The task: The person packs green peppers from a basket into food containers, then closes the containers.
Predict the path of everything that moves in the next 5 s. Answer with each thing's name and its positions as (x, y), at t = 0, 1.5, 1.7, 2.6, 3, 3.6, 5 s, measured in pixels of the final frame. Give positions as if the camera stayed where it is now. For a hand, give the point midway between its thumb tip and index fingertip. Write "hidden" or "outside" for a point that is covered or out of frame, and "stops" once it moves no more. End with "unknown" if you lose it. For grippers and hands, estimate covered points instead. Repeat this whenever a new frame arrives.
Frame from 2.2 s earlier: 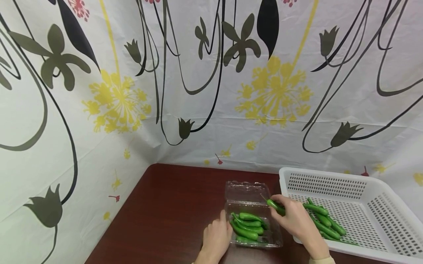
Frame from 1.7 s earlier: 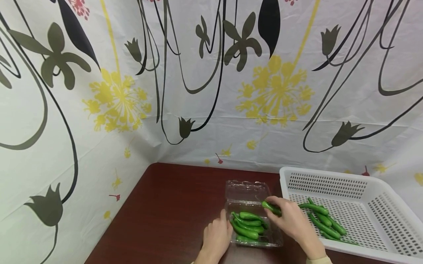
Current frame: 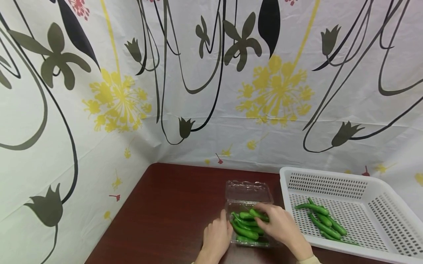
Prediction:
green pepper: (259, 215) (250, 222) (249, 223) stops
right hand: (258, 214) (252, 225) (251, 225) (250, 229) (248, 229) (249, 229) (251, 221)

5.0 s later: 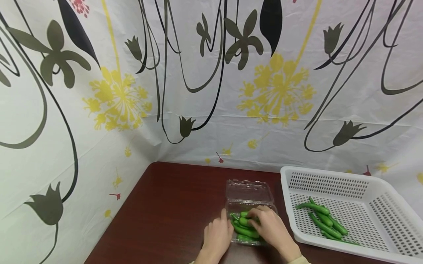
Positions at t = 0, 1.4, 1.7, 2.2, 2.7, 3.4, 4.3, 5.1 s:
right hand: (252, 220) (257, 214) (258, 213) (263, 208) (268, 206) (277, 202) (284, 200) (289, 199)

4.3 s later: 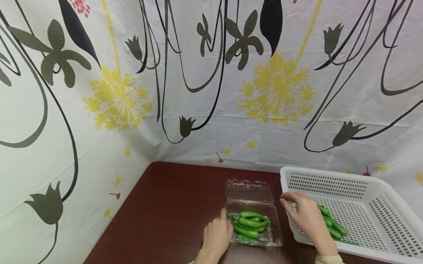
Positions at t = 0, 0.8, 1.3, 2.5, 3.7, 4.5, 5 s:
right hand: (284, 200) (289, 199) (291, 200) (299, 200) (304, 201) (311, 204) (314, 206)

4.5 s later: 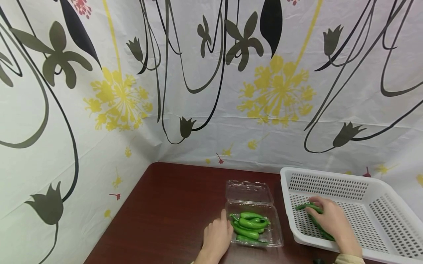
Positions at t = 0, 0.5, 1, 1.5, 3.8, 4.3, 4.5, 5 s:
curved green pepper: (313, 208) (313, 208) (312, 208) (308, 206) hidden hidden (309, 210) (308, 198)
right hand: (312, 205) (314, 207) (313, 213) (315, 217) unknown

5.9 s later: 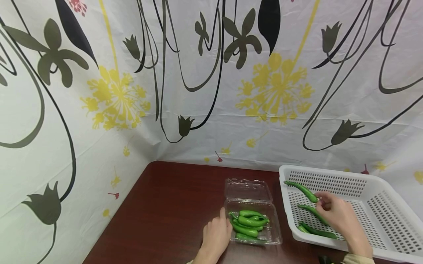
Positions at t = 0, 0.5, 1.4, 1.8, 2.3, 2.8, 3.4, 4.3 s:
curved green pepper: (303, 189) (296, 189) (288, 193) (283, 195) (278, 196) (274, 199) (273, 199) (269, 199)
right hand: (320, 201) (314, 200) (305, 201) (301, 202) (297, 203) (292, 205) (291, 205) (288, 204)

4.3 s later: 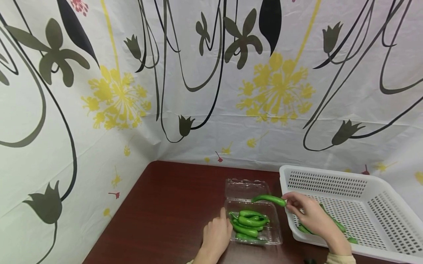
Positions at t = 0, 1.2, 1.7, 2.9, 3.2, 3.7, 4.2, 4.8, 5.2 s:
curved green pepper: (270, 199) (260, 202) (254, 207) (249, 213) (249, 214) (246, 218) stops
right hand: (288, 204) (278, 207) (272, 210) (265, 214) (263, 214) (259, 218) (259, 220) (259, 222) (259, 217)

